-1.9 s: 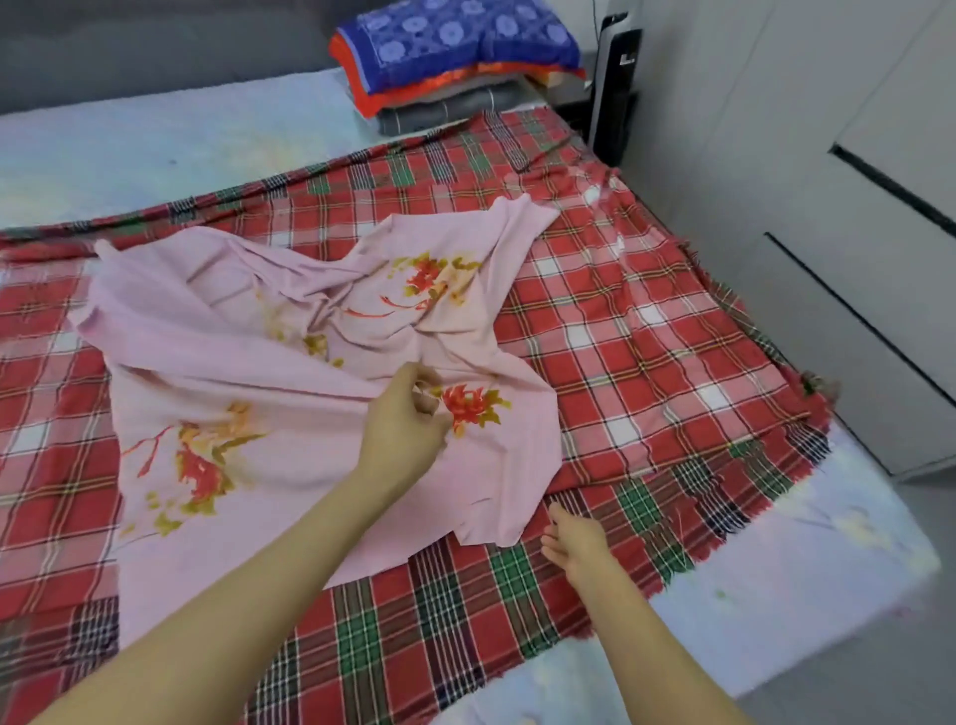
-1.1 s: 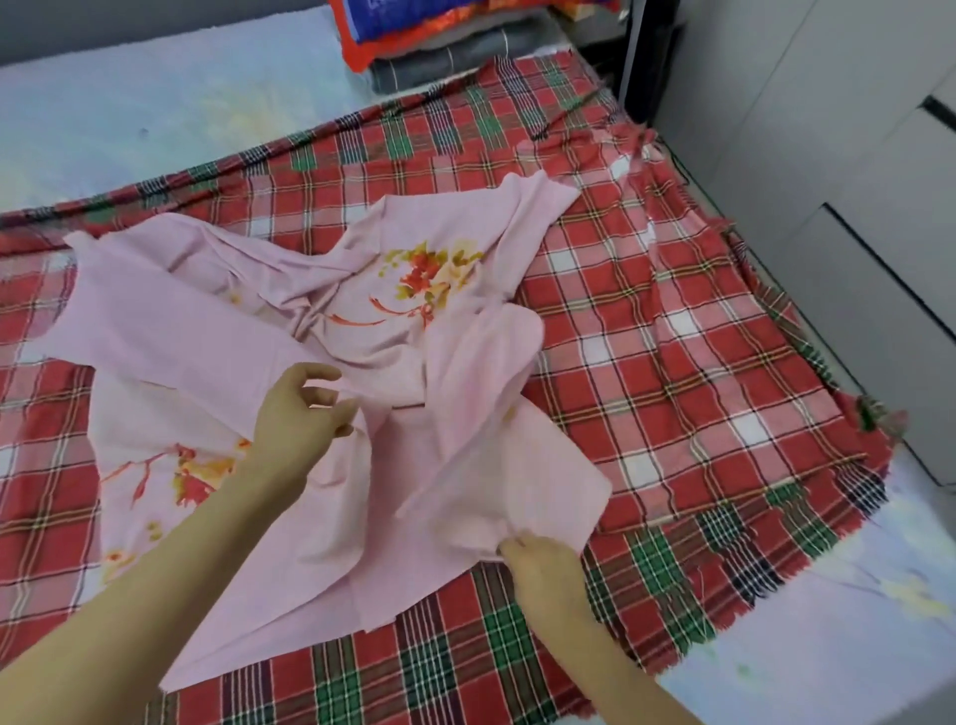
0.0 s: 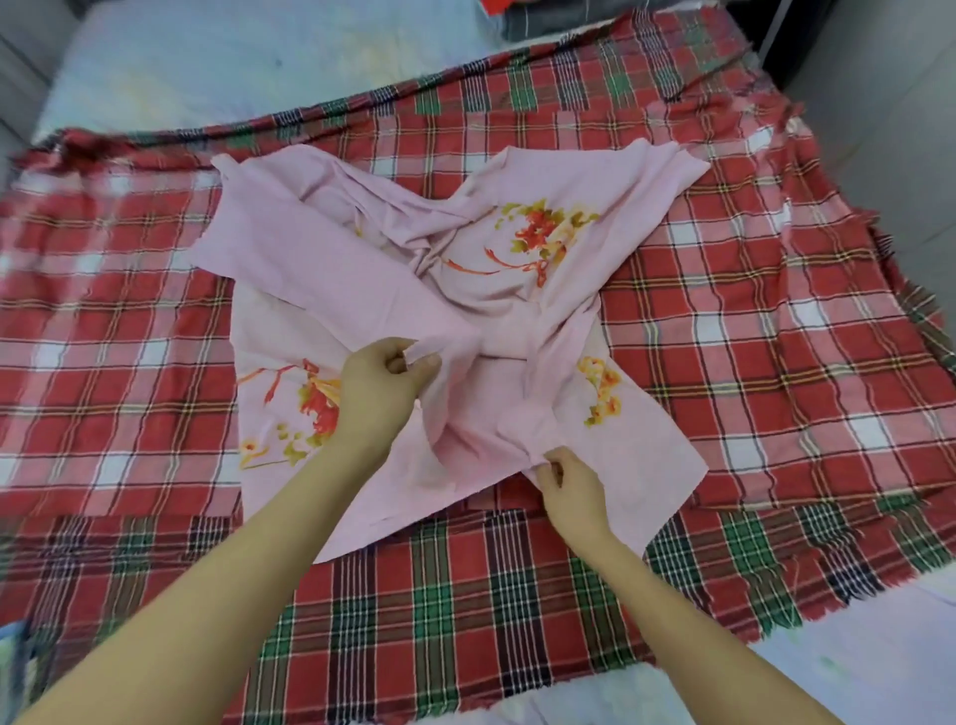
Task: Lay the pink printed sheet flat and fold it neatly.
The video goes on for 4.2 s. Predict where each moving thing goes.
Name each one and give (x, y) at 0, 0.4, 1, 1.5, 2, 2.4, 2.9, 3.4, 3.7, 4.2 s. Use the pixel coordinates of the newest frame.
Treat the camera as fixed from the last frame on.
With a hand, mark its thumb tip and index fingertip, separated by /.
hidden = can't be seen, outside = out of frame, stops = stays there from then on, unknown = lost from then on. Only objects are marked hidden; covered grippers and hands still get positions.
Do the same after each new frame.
pink floral printed sheet: (448, 321) (399, 430) hidden hidden hidden hidden hidden hidden hidden hidden
left hand: (435, 360)/(437, 358) (390, 315)/(392, 362) unknown
right hand: (538, 464)/(534, 471) (555, 327)/(619, 436) unknown

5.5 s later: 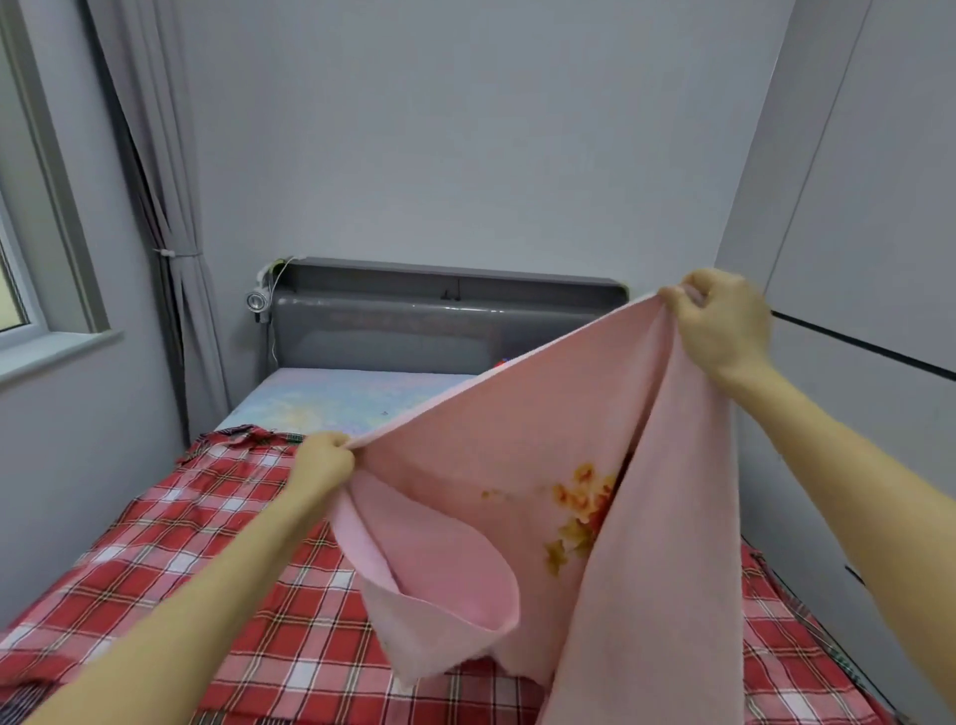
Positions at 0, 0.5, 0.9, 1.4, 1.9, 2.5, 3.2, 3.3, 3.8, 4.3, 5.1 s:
pink floral printed sheet: (575, 516) (458, 431) (446, 351) (450, 258) (444, 538) outside (469, 720) (489, 714) outside outside outside
left hand: (335, 463)/(351, 466) (352, 268)/(338, 258) (334, 211)/(331, 209) (301, 160)/(304, 149) (234, 580)/(275, 573) outside outside outside outside outside outside
right hand: (667, 286)/(682, 312) (657, 375)/(649, 360) (607, 248)/(599, 252) (675, 244)/(665, 243) (691, 669)/(663, 642) outside outside outside outside outside outside

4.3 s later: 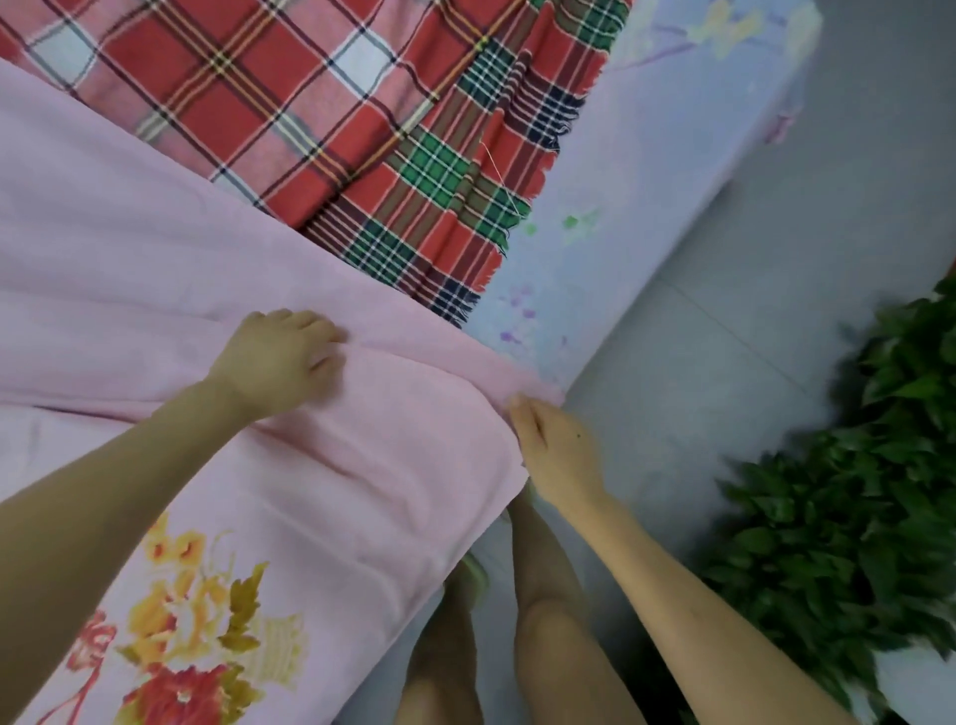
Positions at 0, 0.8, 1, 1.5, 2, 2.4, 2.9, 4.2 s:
pink floral printed sheet: (239, 448) (307, 466) (295, 454) (185, 408) (20, 387) outside outside outside
left hand: (337, 357)/(334, 345) (340, 261)/(340, 259) (352, 264)/(352, 263) (278, 273)/(284, 263) (87, 283)/(84, 286) outside outside outside
right hand: (514, 397)/(511, 443) (587, 451)/(602, 472) (566, 427)/(564, 444) (439, 324)/(432, 294) (282, 264)/(288, 268) (116, 136)/(138, 142) outside outside

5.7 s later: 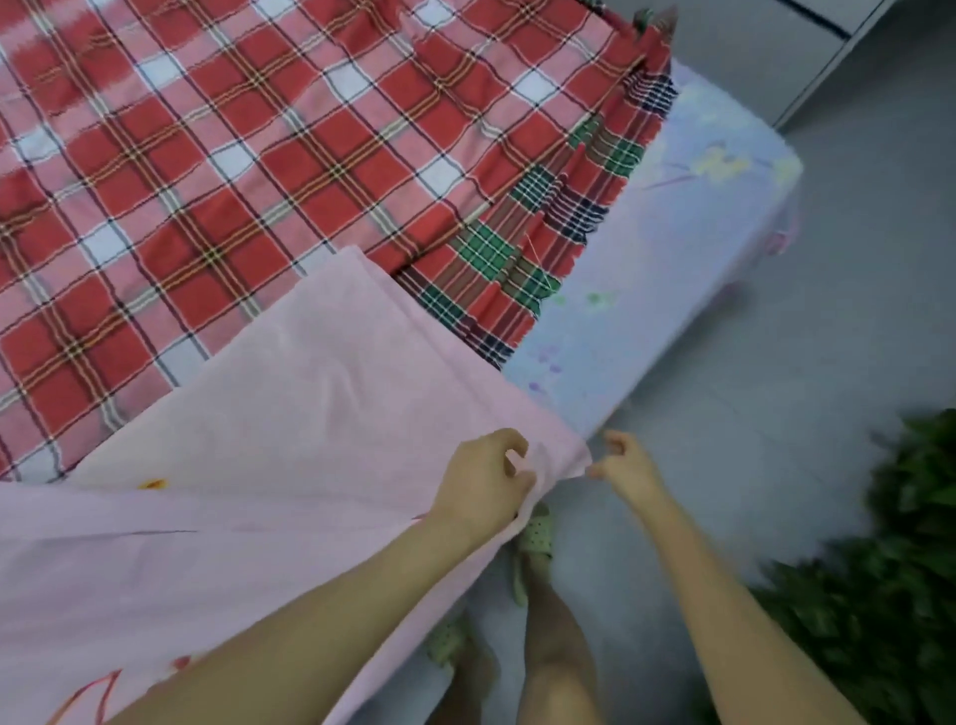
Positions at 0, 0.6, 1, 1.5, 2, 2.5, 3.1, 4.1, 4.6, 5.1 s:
pink floral printed sheet: (284, 501) (271, 535) outside hidden hidden hidden hidden hidden hidden hidden
left hand: (527, 466)/(528, 465) (494, 485)/(490, 484) (350, 536)/(320, 580) unknown
right hand: (580, 471)/(596, 441) (588, 499)/(601, 526) (378, 500)/(377, 562) outside unknown

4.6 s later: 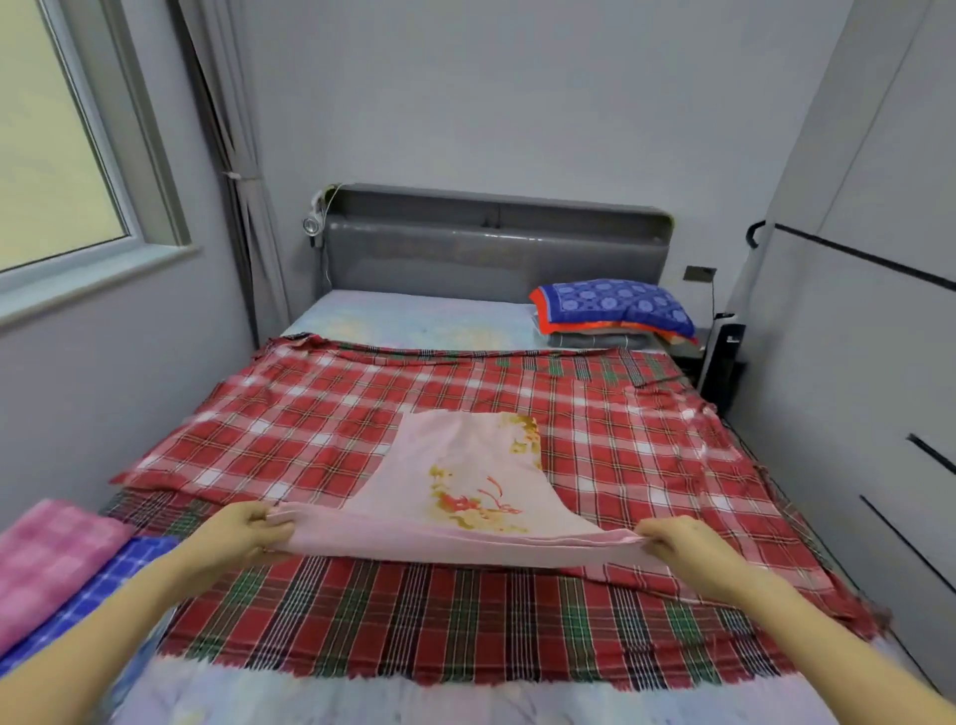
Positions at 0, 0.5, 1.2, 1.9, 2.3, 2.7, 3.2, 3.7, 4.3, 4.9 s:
pink floral printed sheet: (466, 501) (502, 687) (458, 592) (462, 554) (467, 551) (470, 565) (467, 564) (464, 551) (466, 553) (466, 559)
left hand: (295, 532)/(294, 531) (291, 682)/(261, 696) (352, 551)/(353, 551) (404, 493)/(404, 499) (422, 499)/(412, 523) (409, 545)/(410, 554) (405, 513)/(402, 523) (379, 489)/(378, 486) (381, 485)/(374, 485) (385, 495)/(379, 497)
right hand: (643, 542)/(645, 563) (731, 680)/(731, 693) (579, 536)/(569, 539) (517, 490)/(512, 487) (553, 522)/(550, 512) (556, 523)/(550, 517) (557, 525)/(549, 518) (551, 494)/(548, 491) (549, 488)/(550, 485) (536, 492)/(540, 492)

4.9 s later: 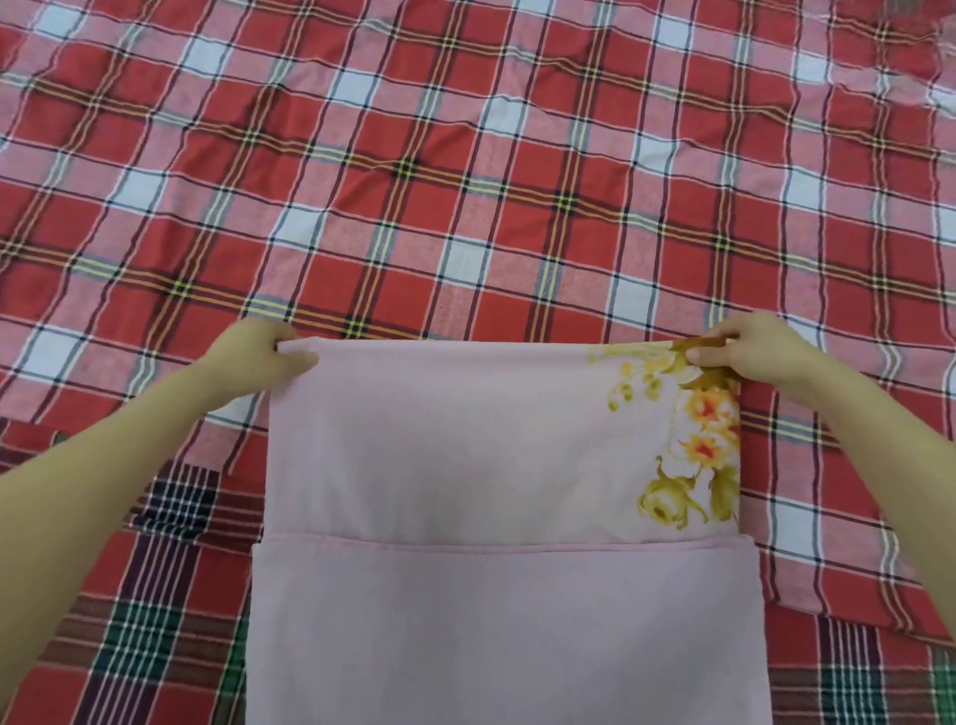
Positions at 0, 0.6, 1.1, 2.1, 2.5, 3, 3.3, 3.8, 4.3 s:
pink floral printed sheet: (505, 546) (500, 620) (505, 616) (494, 553) (507, 603) (502, 478) (497, 458) (488, 460) (482, 462)
left hand: (313, 356)/(293, 370) (357, 596)/(333, 551) (296, 382)/(281, 388) outside outside (252, 405)/(257, 442) (288, 364)/(282, 410) (532, 431)/(544, 394) (565, 420)/(562, 376)
right hand: (684, 359)/(694, 360) (687, 583)/(689, 539) (726, 389)/(758, 401) outside (819, 720)/outside (736, 396)/(743, 389) unknown

